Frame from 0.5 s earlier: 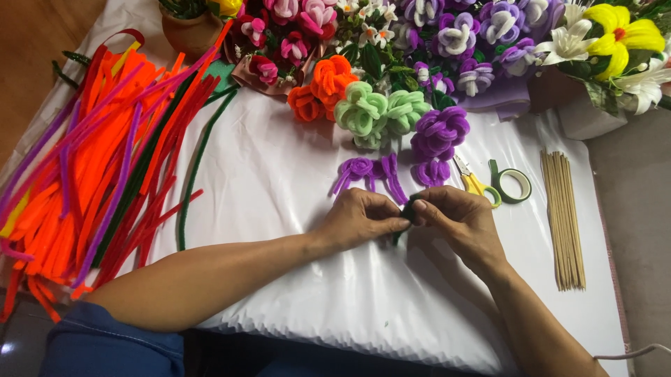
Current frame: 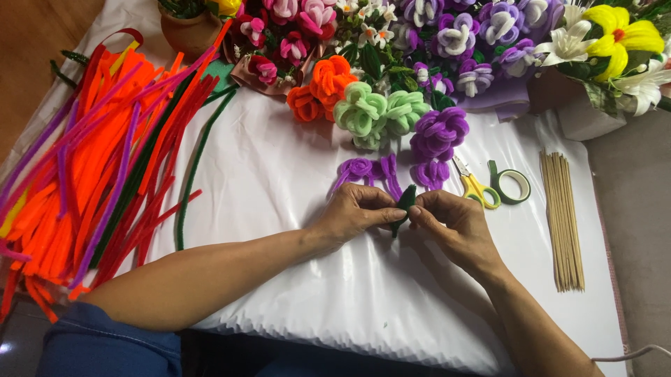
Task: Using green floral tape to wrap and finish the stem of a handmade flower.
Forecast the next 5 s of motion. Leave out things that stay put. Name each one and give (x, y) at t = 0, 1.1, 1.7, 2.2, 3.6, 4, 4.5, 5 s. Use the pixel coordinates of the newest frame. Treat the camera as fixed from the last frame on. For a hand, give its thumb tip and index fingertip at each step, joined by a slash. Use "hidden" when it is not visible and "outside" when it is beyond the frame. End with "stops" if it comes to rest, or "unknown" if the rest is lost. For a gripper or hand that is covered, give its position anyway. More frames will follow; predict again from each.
dark green pipe cleaner leaf: (405, 205) (410, 207) (408, 206) (412, 211) (416, 216) (401, 181) (390, 191) (396, 186)
left hand: (407, 215)/(403, 207) (408, 217)/(404, 209) (408, 216)/(405, 205) (410, 223)/(408, 211) (412, 231)/(410, 219) (409, 197)/(404, 186) (402, 188)/(397, 189) (407, 198)/(402, 186)
right hand: (408, 210)/(407, 213) (409, 210)/(406, 211) (413, 208)/(409, 211) (418, 198)/(412, 201) (418, 197)/(413, 202) (398, 217)/(396, 207) (409, 213)/(405, 208) (409, 207)/(405, 202)

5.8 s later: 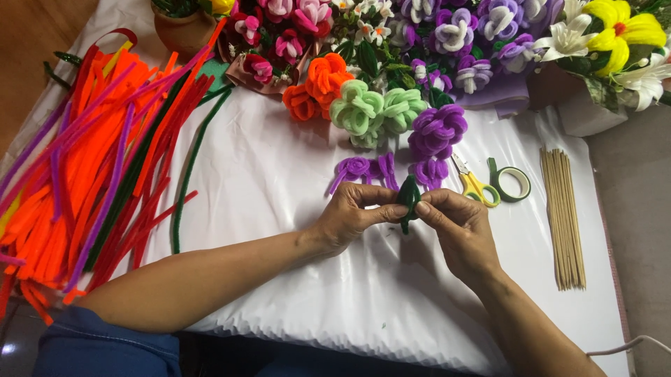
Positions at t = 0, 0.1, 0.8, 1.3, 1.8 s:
right hand: (419, 204)/(415, 203) (418, 203)/(415, 204) (414, 205)/(413, 207) (404, 210)/(408, 210) (410, 208)/(408, 212)

